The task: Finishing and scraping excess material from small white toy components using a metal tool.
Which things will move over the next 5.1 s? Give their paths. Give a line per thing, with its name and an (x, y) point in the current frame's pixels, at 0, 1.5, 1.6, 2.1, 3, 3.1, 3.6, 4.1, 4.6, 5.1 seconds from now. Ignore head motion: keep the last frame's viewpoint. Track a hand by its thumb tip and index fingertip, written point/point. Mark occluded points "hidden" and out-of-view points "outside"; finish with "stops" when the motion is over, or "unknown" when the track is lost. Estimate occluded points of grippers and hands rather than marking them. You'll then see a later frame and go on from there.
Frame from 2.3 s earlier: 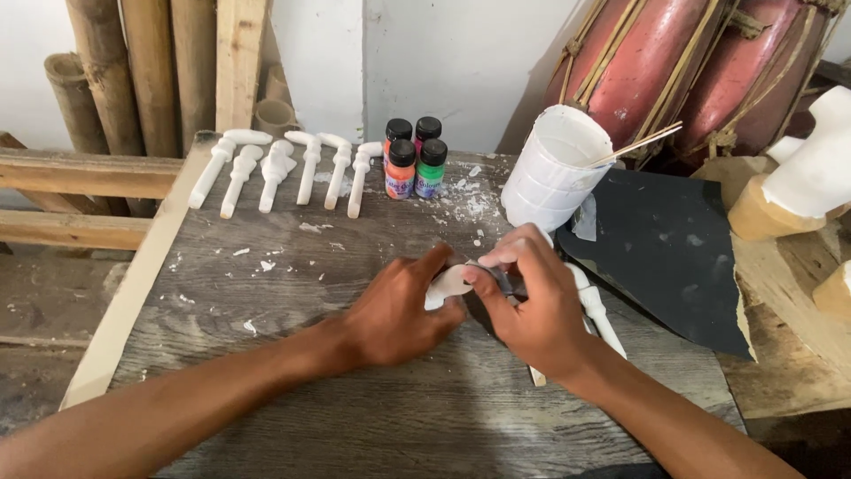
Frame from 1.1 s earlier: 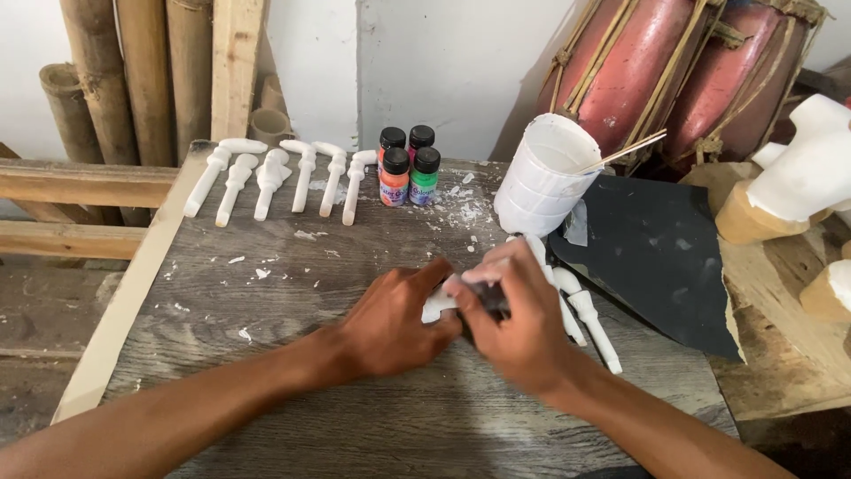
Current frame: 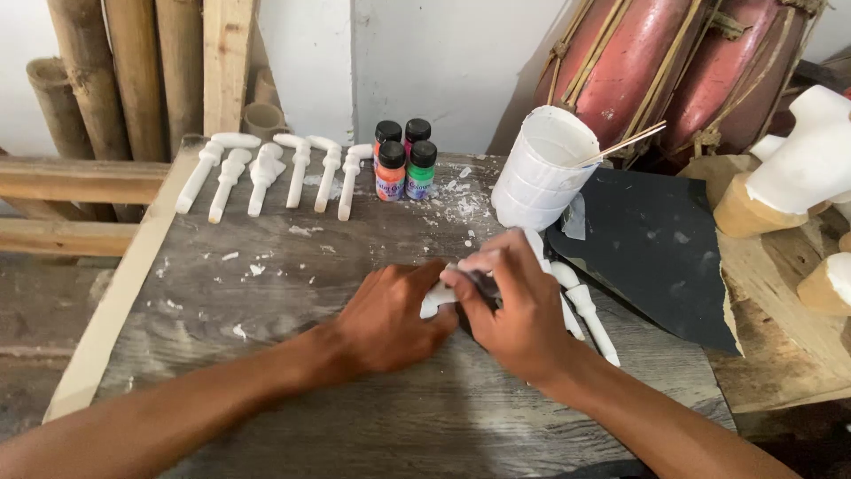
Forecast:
white carved toy leg piece: (436, 297) (437, 284) (436, 284) (436, 280) (436, 283) (435, 281) (436, 276) (436, 278) (435, 280) (436, 285)
small folded grey sandpaper: (480, 286) (487, 279) (484, 287) (480, 272) (482, 269) (480, 271) (480, 271) (479, 271) (473, 282) (472, 285)
right hand: (447, 275)/(469, 271) (453, 273)/(472, 265) (449, 276)/(467, 267) (473, 265)/(475, 257) (462, 272)/(477, 268) (460, 274)/(482, 270) (461, 268)/(484, 274) (464, 271)/(475, 283) (452, 274)/(468, 291) (451, 281)/(475, 294)

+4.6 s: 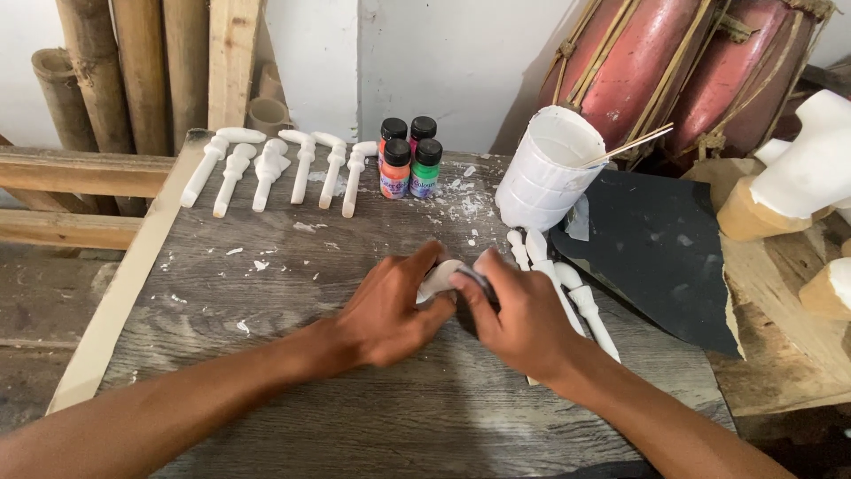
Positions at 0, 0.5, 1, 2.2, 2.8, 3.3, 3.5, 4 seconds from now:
white carved toy leg piece: (440, 279) (441, 284) (444, 280) (440, 259) (448, 242) (456, 242) (460, 240) (449, 239)
small folded grey sandpaper: (477, 282) (476, 285) (497, 260) (488, 262) (484, 261) (474, 265) (486, 252) (497, 257)
left hand: (451, 297)/(447, 286) (447, 304)/(444, 288) (454, 287)/(447, 288) (425, 281)/(453, 244) (466, 273)/(454, 198) (467, 282)/(454, 211) (470, 278)/(460, 211) (468, 274)/(454, 210)
right hand: (457, 274)/(472, 290) (456, 280)/(480, 294) (483, 253)/(499, 277) (481, 259)/(486, 265) (491, 259)/(488, 253) (483, 251)/(468, 252) (495, 243)/(482, 241) (498, 261)/(528, 269)

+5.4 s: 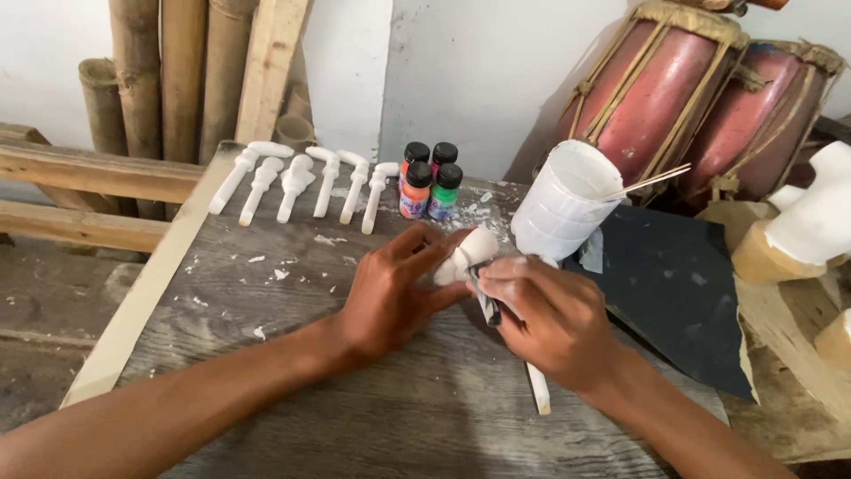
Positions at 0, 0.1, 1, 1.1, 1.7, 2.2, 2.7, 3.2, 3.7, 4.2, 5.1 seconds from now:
small folded grey sandpaper: (485, 294) (483, 294) (487, 299) (495, 301) (472, 289) (466, 285) (473, 288) (482, 277) (476, 282) (480, 284) (492, 285)
left hand: (471, 288)/(468, 234) (470, 285)/(467, 228) (470, 275)/(479, 239) (473, 279)/(482, 250) (459, 273)/(473, 241) (457, 270)/(467, 231) (457, 271)/(463, 241) (459, 273)/(466, 247) (467, 265)/(474, 247) (464, 266)/(473, 234) (463, 272)/(471, 241)
right hand: (485, 276)/(478, 288) (487, 273)/(479, 291) (492, 298)/(479, 291) (499, 278)/(485, 275) (483, 280)/(470, 279) (473, 283)/(460, 283) (481, 278)/(478, 283) (489, 278)/(482, 275) (482, 278)/(473, 279) (487, 281)/(474, 284) (496, 276)/(484, 270)

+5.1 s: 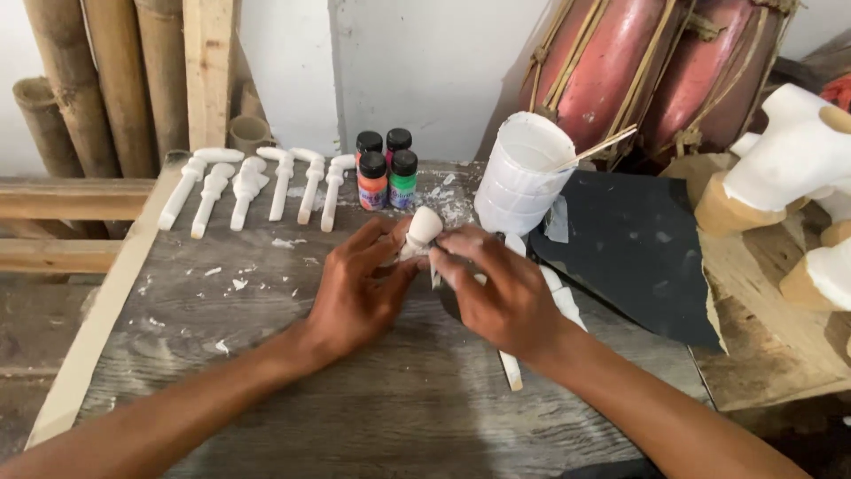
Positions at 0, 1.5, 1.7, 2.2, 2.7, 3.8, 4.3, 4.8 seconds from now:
white carved toy leg piece: (422, 232) (425, 235) (424, 232) (426, 229) (414, 229) (395, 233) (422, 243) (421, 255)
small folded grey sandpaper: (439, 273) (434, 267) (433, 276) (435, 269) (470, 243) hidden (441, 263) (431, 275)
right hand: (442, 263)/(429, 258) (446, 254)/(434, 258) (444, 258)/(430, 263) (453, 257)/(433, 263) (461, 243)/(456, 233) (449, 256)/(413, 246) (454, 258)/(457, 234) (450, 263)/(449, 235)

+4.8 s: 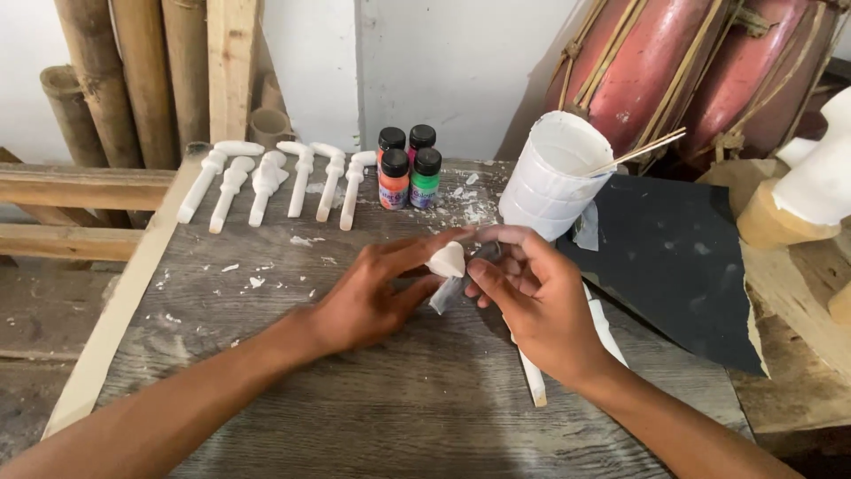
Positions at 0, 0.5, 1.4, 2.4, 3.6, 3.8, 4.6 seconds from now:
small folded grey sandpaper: (456, 282) (468, 274) (475, 264) (482, 248) (471, 263) (465, 270) (474, 257)
right hand: (477, 271)/(477, 241) (487, 255)/(499, 239) (499, 237)/(525, 252) (486, 246)/(512, 265) (495, 242)/(515, 280) (484, 250)/(506, 282) (489, 241)/(511, 259)

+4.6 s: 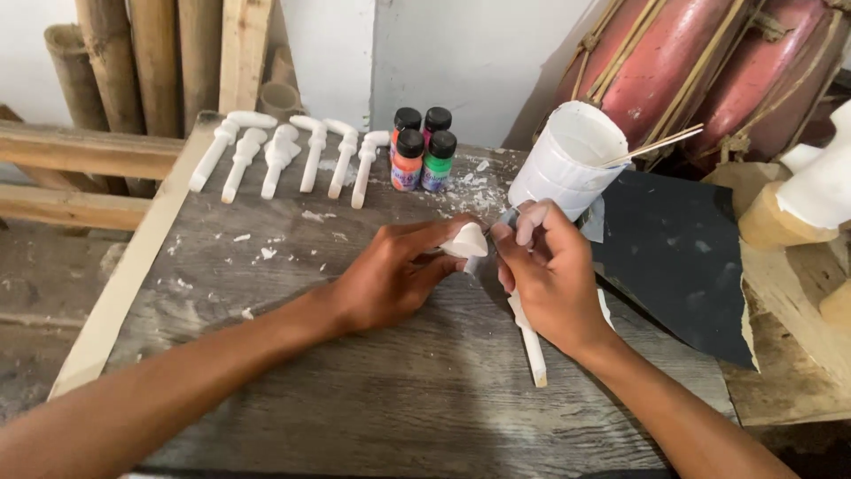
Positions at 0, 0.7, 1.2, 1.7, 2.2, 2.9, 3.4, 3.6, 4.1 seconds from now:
white carved toy leg piece: (465, 242) (465, 236) (471, 242) (474, 244) (470, 245) (470, 246) (444, 231) (450, 236) (454, 241)
small folded grey sandpaper: (485, 243) (491, 244) (487, 253) (493, 252) (483, 261) (486, 258) (503, 256) (494, 259) (490, 259)
left hand: (463, 261)/(480, 221) (457, 260)/(473, 217) (462, 268)/(469, 219) (458, 268)/(469, 220) (452, 267)/(465, 222) (455, 267)/(468, 223) (451, 263)/(459, 220) (449, 268)/(458, 233) (448, 270)/(471, 239)
right hand: (501, 228)/(522, 246) (512, 220)/(524, 233) (510, 227)/(522, 237) (507, 237)/(525, 244) (507, 237)/(521, 251) (505, 231)/(525, 250) (528, 241)/(494, 232) (508, 252)/(471, 251) (500, 250)/(467, 253)

